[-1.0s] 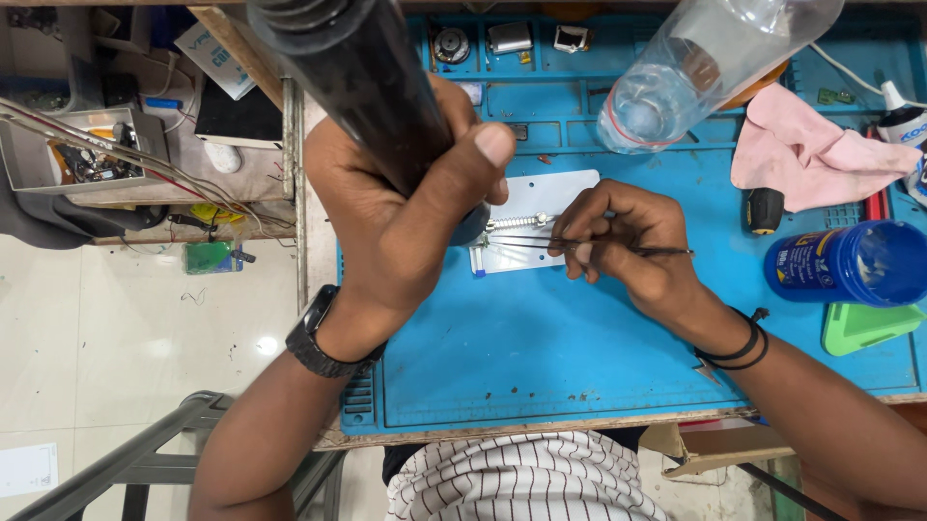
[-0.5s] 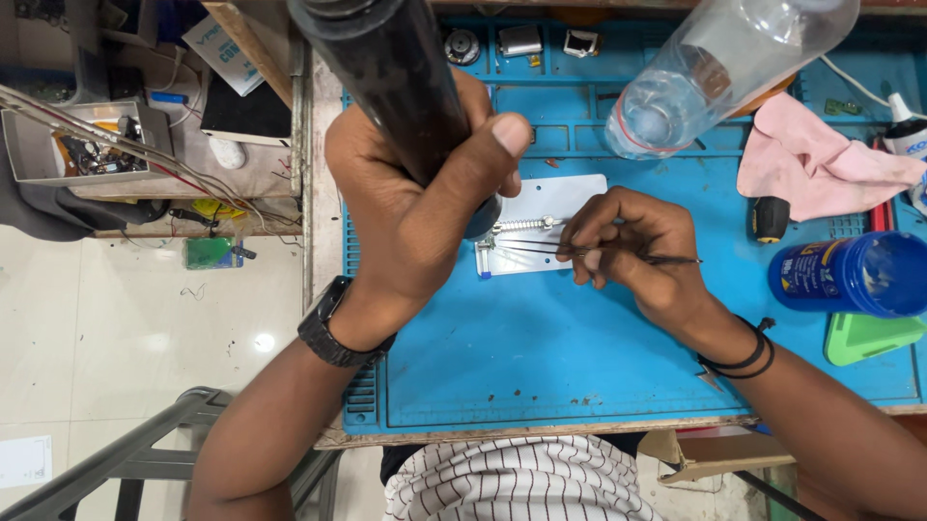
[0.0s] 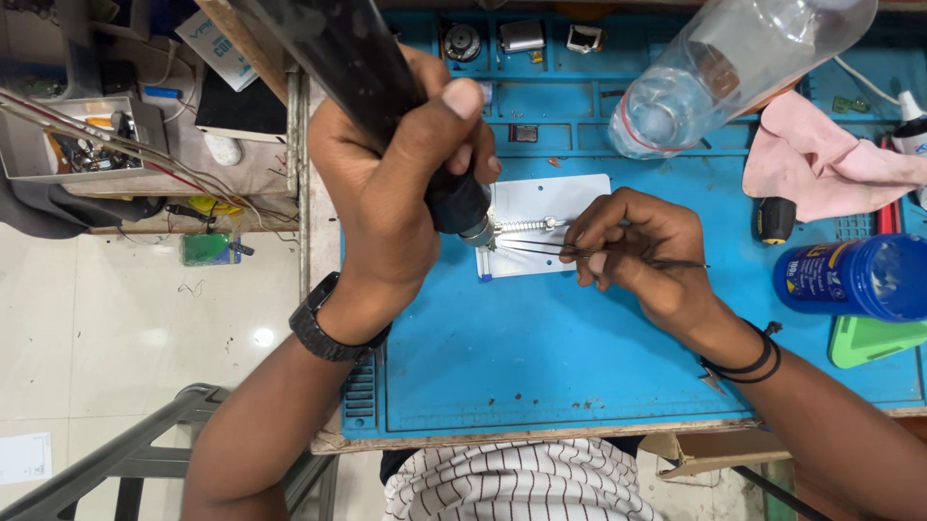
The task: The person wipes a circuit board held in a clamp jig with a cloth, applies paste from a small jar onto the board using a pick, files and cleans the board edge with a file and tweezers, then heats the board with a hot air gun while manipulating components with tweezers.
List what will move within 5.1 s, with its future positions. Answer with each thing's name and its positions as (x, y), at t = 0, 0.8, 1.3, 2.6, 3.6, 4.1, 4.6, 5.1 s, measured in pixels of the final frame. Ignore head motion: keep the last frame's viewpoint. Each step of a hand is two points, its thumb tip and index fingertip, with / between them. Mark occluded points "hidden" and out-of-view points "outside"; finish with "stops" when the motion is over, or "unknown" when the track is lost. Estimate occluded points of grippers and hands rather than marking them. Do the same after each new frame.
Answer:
black hot air gun: (374, 90) (324, 100) (362, 95) (389, 97) (390, 97) (387, 101) stops
left hand: (457, 99)/(455, 136) (416, 115)/(409, 149) (443, 122)/(436, 142) (483, 128)/(466, 166) (488, 133)/(472, 170) stops
right hand: (601, 259)/(593, 247) (586, 271)/(578, 260) (582, 260)/(571, 250) (587, 253)/(578, 245) (580, 251)/(574, 245) (584, 253)/(578, 245) (588, 255)/(580, 247) (587, 262)/(576, 250)

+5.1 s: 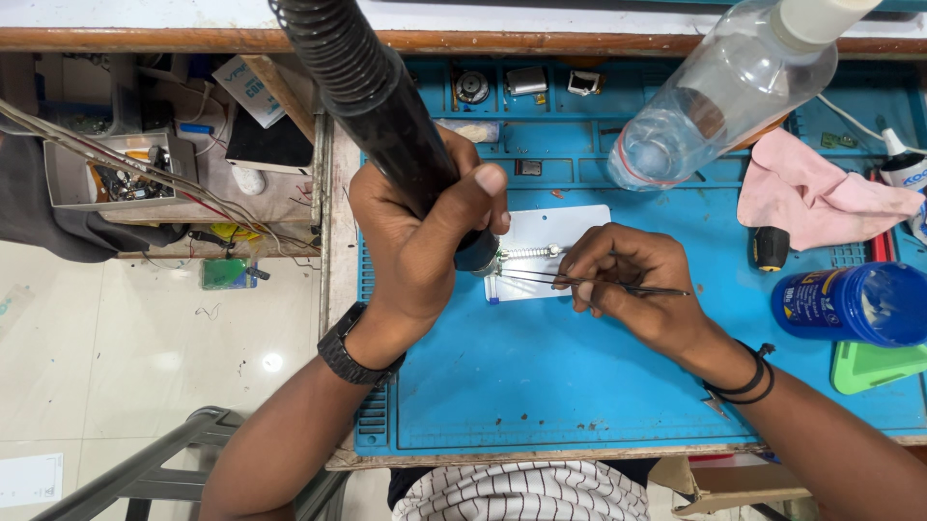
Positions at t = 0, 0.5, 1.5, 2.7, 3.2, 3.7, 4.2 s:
black hot air gun: (398, 142) (398, 143) (397, 144) (397, 145) (397, 144) (389, 129) (389, 111)
left hand: (493, 173)/(474, 199) (491, 173)/(472, 201) (492, 173)/(474, 201) (492, 177)/(475, 202) (494, 175)/(477, 200) (475, 162)/(467, 172) (461, 117)/(431, 77)
right hand: (591, 288)/(581, 276) (594, 286)/(585, 275) (588, 281)/(582, 273) (589, 281)/(582, 273) (593, 286)/(581, 276) (597, 282)/(586, 273) (587, 269)/(575, 259)

